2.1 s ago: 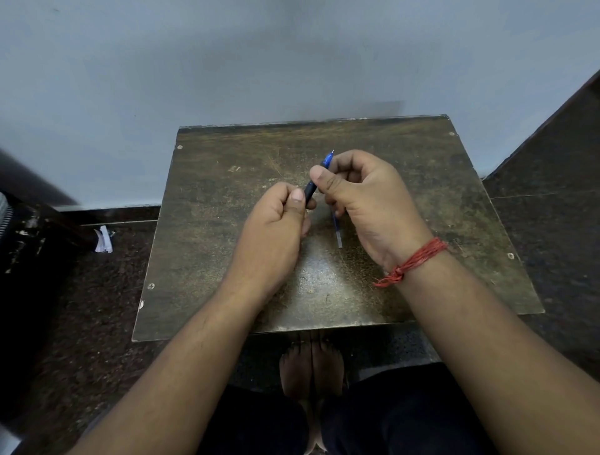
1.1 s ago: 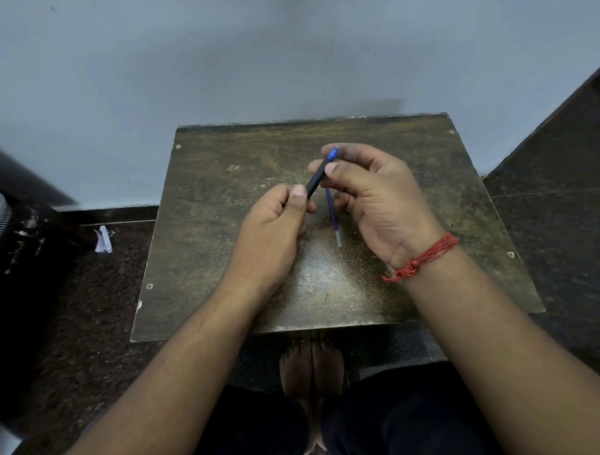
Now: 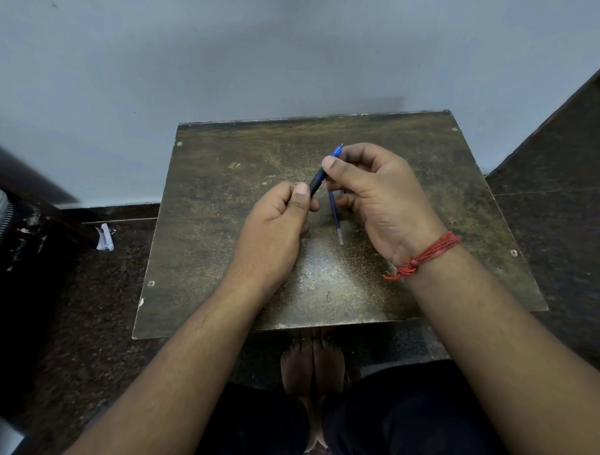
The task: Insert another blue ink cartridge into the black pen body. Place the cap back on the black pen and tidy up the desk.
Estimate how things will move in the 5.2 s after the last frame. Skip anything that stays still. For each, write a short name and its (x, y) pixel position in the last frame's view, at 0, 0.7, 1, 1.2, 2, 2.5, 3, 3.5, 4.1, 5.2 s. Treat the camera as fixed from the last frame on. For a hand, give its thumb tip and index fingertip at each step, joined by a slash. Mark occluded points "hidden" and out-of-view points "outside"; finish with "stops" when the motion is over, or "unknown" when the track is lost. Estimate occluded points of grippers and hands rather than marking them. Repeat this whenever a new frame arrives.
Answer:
black and blue pen grip section: (330, 161) (330, 162) (330, 161) (331, 161) (332, 162) (333, 162) (362, 140) (378, 155) (353, 225) (348, 239)
blue ink cartridge: hidden hidden hidden hidden hidden hidden (330, 178) (327, 176) (324, 175) (340, 170)
right hand: (324, 163)/(330, 161) (326, 162)/(329, 157) (335, 174)/(326, 151) (327, 157)/(334, 156) (333, 166)/(326, 155) (326, 160)/(332, 161) (361, 143)/(365, 131) (377, 153)/(380, 150) (347, 222)/(362, 193) (340, 158)/(340, 172)

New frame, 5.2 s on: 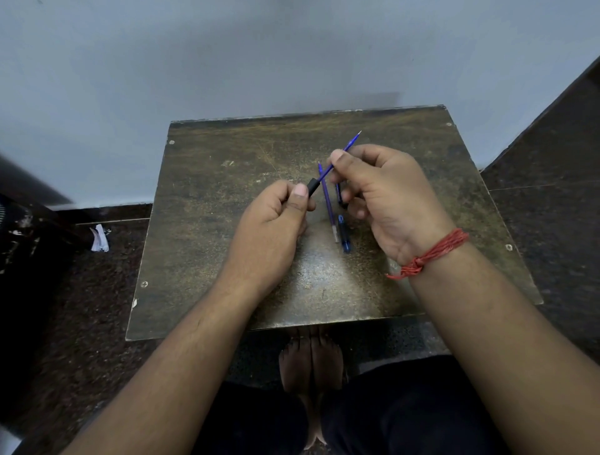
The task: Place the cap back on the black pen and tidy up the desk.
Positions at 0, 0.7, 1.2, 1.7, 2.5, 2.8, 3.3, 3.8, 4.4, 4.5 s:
black pen barrel: (310, 190) (308, 188) (310, 189) (309, 189) (301, 180) (300, 179) (301, 178) (274, 171) (285, 177) (288, 177)
blue ink cartridge: (332, 166) (391, 151) (418, 181) (413, 198) stops
blue ink cartridge: (328, 203) (328, 203) (328, 203) (328, 203) (328, 203) (318, 195) (313, 187) (306, 176) (329, 162) (337, 155)
left hand: (301, 183)/(311, 208) (298, 184)/(310, 209) (300, 184)/(310, 209) (300, 185)/(311, 209) (289, 176)/(304, 200) (288, 174)/(301, 199) (291, 172)/(304, 200) (263, 168)/(283, 190) (275, 175)/(292, 196) (279, 174)/(295, 197)
right hand: (333, 154)/(334, 168) (405, 133)/(392, 136) (408, 155)/(408, 162) (400, 171)/(407, 174) (323, 184)/(335, 178) (331, 175)/(343, 176) (315, 185)/(320, 191) (314, 168)/(320, 183) (333, 162)/(331, 149) (340, 157)/(337, 147)

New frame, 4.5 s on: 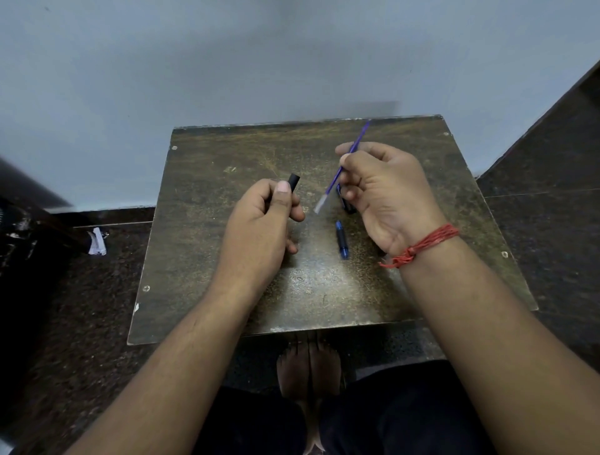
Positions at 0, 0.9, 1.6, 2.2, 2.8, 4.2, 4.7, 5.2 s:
black pen barrel: (291, 184) (302, 190) (298, 190) (296, 190) (306, 196) (300, 197) stops
black and blue pen grip section: (342, 240) (342, 240) (342, 240) (335, 193) (367, 144) (327, 170) (320, 166) (323, 165)
blue ink cartridge: (343, 166) (321, 172) (310, 175) (305, 176) (325, 184) hidden hidden hidden
left hand: (281, 181)/(298, 203) (294, 187)/(306, 209) (287, 186)/(303, 208) (284, 185)/(302, 208) (294, 192)/(307, 215) (298, 188)/(304, 210) stops
right hand: (341, 164)/(338, 155) (313, 174)/(311, 172) (340, 172)/(354, 179) (335, 175)/(336, 175) (379, 132)/(383, 132) (316, 150)/(334, 171) (314, 168)/(319, 161) (322, 168)/(318, 157)

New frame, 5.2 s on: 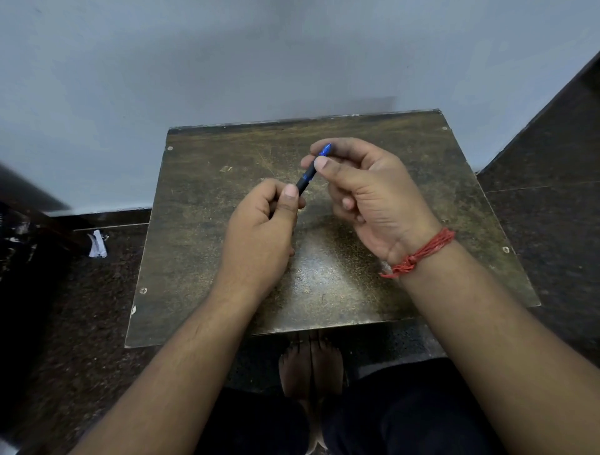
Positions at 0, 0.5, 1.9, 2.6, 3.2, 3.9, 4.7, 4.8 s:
black pen barrel: (294, 192) (295, 192) (301, 195) (298, 194) (300, 195) (295, 191) (277, 186) (276, 185)
black and blue pen grip section: (317, 162) (318, 162) (322, 169) (318, 167) (320, 167) (319, 166) (294, 159) (294, 159)
black pen cap with blue clip: hidden hidden hidden hidden hidden hidden (321, 197) (326, 185)
left hand: (291, 184)/(300, 207) (290, 184)/(301, 206) (298, 186)/(309, 209) (289, 185)/(300, 210) (296, 185)/(303, 208) (297, 186)/(299, 206) (274, 179)/(280, 203) (273, 179)/(280, 203)
right hand: (318, 166)/(314, 155) (323, 168)/(316, 152) (315, 159)/(332, 167) (325, 158)/(318, 158) (323, 165)/(314, 159) (322, 158)/(318, 158) (325, 201)/(327, 185) (327, 193)/(324, 185)

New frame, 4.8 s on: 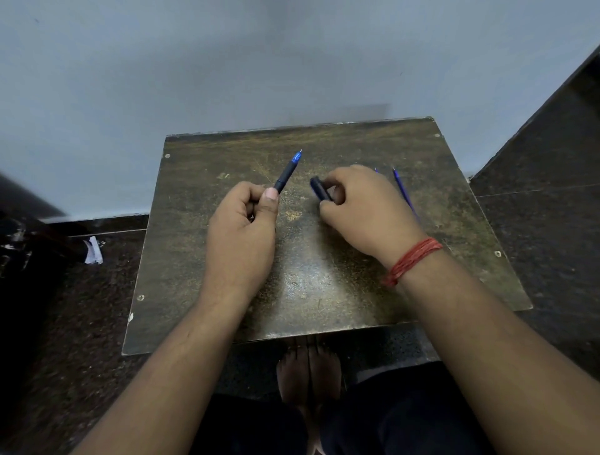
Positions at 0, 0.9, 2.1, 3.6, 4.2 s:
black pen barrel: (273, 192) (297, 201) (339, 203) (274, 215) (274, 215)
black pen cap with blue clip: (322, 191) (325, 167) (331, 142) (271, 188) (271, 188)
capped black pen: hidden hidden hidden (279, 195) (287, 221)
left hand: (270, 186)/(276, 210) (293, 198)/(295, 218) (289, 193)/(293, 197) (243, 210)/(210, 173) (287, 215)/(259, 172)
right hand: (323, 199)/(320, 192) (322, 168)/(316, 151) (330, 164)/(336, 168) (277, 214)/(282, 195) (386, 187)/(405, 174)

